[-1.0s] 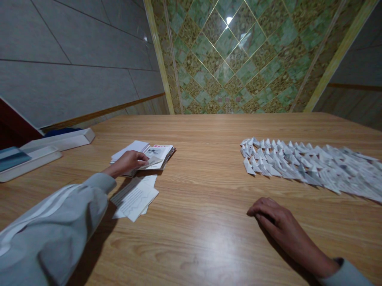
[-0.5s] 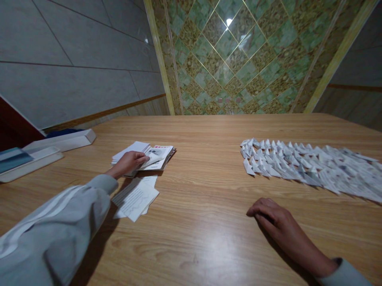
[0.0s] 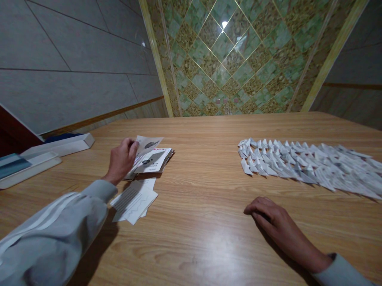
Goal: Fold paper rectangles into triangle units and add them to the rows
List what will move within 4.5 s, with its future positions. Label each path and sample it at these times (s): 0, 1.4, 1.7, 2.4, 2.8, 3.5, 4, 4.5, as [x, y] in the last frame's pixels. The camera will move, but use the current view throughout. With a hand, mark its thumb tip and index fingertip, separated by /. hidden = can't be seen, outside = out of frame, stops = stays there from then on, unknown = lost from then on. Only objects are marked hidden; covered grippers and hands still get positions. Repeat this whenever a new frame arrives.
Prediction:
small printed paper sheet: [145, 148] [242, 218] [241, 218] [240, 218] [239, 218] [239, 217] [240, 218] [238, 213]
left hand: [140, 144]/[139, 146] [230, 232]/[240, 229] [229, 234]/[241, 230] [228, 238]/[241, 227] [238, 269]/[245, 232] [236, 266]/[243, 233] [229, 233]/[232, 228] [232, 226]/[235, 224]
right hand: [254, 211]/[247, 217] [255, 222]/[264, 231] [253, 220]/[262, 228] [251, 216]/[257, 221] [255, 215]/[255, 214] [255, 241]/[255, 241] [259, 237]/[266, 246] [242, 225]/[243, 229]

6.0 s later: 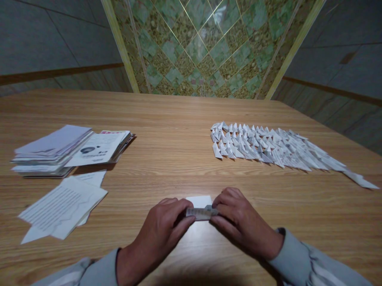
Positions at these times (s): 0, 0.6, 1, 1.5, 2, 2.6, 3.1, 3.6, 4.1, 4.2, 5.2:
left hand: [192, 216]/[192, 216] [191, 213]/[195, 194] [191, 214]/[197, 198] [195, 214]/[204, 207] [196, 216]/[206, 208] [197, 215]/[207, 207] [195, 217]/[206, 210] [195, 216]/[207, 209] [193, 211]/[205, 200] [194, 212]/[205, 199] [195, 217]/[197, 227]
right hand: [211, 218]/[214, 222] [210, 210]/[213, 206] [211, 209]/[211, 195] [212, 212]/[209, 189] [211, 216]/[209, 187] [213, 217]/[211, 208] [209, 230]/[209, 231] [218, 227]/[223, 235] [215, 208]/[215, 207] [213, 211]/[214, 208] [209, 228]/[203, 214]

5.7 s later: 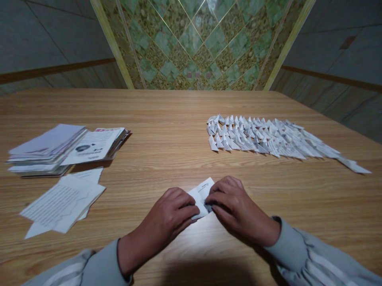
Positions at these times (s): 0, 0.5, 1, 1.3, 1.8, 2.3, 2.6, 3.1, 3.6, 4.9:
small printed paper sheet: [201, 198] [201, 197] [202, 197] [202, 197] [202, 196] [200, 196] [200, 196] [201, 195] [200, 196] [203, 190]
left hand: [198, 216]/[199, 215] [199, 210]/[195, 212] [200, 202]/[195, 205] [199, 202]/[193, 204] [199, 202]/[193, 204] [199, 202]/[195, 193] [196, 202]/[193, 192] [202, 230]/[199, 203] [196, 233]/[194, 207] [197, 201]/[197, 205]
right hand: [212, 205]/[207, 206] [216, 209]/[209, 215] [208, 213]/[210, 215] [212, 211]/[211, 212] [204, 210]/[211, 210] [205, 212]/[201, 200] [204, 213]/[196, 201] [204, 213]/[196, 202] [204, 213]/[196, 200] [215, 200]/[206, 191]

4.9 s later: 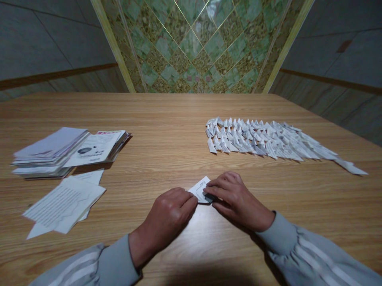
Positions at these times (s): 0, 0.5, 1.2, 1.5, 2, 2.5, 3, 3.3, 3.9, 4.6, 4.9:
small printed paper sheet: [201, 191] [204, 202] [203, 202] [203, 202] [202, 202] [202, 201] [202, 200] [199, 199] [201, 199] [202, 201] [205, 203]
left hand: [195, 202]/[195, 206] [199, 219]/[204, 214] [194, 235]/[205, 216] [198, 242]/[205, 214] [196, 240]/[209, 215] [196, 244]/[209, 215] [197, 245]/[209, 215] [197, 245]/[208, 216] [194, 241]/[209, 215] [199, 239]/[212, 216] [197, 236]/[212, 220]
right hand: [212, 201]/[204, 193] [209, 214]/[209, 214] [205, 202]/[212, 201] [206, 202]/[212, 200] [207, 202]/[210, 197] [212, 195]/[210, 181] [218, 188]/[212, 173] [205, 211]/[203, 211] [213, 205]/[209, 207] [216, 195]/[212, 193] [214, 206]/[210, 192]

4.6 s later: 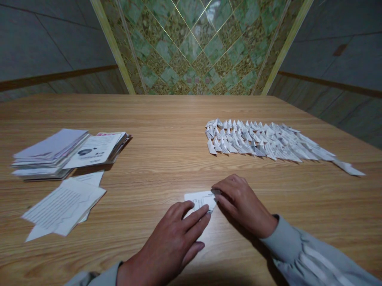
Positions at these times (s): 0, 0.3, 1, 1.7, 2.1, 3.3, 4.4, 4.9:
small printed paper sheet: [202, 202] [205, 204] [206, 208] [203, 220] [201, 220] [196, 221] [197, 220] [198, 218]
left hand: [200, 241]/[212, 217] [197, 237]/[212, 221] [199, 237]/[212, 229] [196, 216]/[201, 206] [193, 213]/[196, 209] [187, 221]/[191, 216] [173, 224]/[187, 213] [169, 224]/[184, 214]
right hand: [216, 196]/[212, 194] [214, 207]/[211, 193] [215, 207]/[211, 201] [206, 213]/[201, 209] [212, 210]/[212, 210] [205, 217]/[206, 219] [212, 220]/[215, 225] [221, 221]/[224, 225]

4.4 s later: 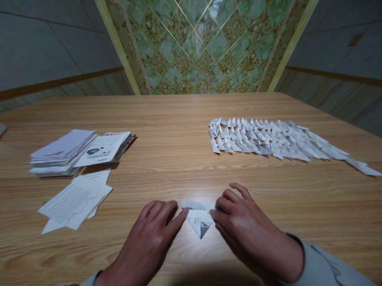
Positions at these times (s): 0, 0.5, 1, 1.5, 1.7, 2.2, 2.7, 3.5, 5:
small printed paper sheet: [199, 218] [201, 217] [203, 217] [205, 225] [205, 227] [202, 216] [201, 201] stops
left hand: [176, 222]/[190, 212] [172, 222]/[187, 212] [196, 213]/[197, 206] [202, 225]/[198, 214] [204, 227]/[203, 213] [195, 212]/[194, 217] [197, 208]/[194, 212] [190, 205]/[188, 210] [196, 212]/[209, 206]
right hand: [214, 219]/[218, 224] [224, 221]/[228, 225] [216, 213]/[221, 221] [209, 220]/[208, 209] [210, 221]/[211, 213] [208, 209]/[212, 214] [207, 205]/[210, 209] [214, 204]/[216, 209] [212, 200]/[218, 202]

